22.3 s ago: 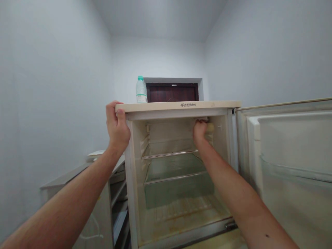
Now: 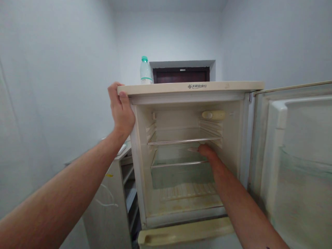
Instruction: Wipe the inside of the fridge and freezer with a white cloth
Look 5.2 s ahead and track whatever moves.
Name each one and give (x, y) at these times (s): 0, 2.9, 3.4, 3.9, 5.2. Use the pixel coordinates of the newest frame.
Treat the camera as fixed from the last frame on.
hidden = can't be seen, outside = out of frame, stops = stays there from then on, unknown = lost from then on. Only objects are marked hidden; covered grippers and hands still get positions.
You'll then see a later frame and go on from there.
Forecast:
white cloth: (194, 150) hidden (155, 197) (164, 191) (210, 185)

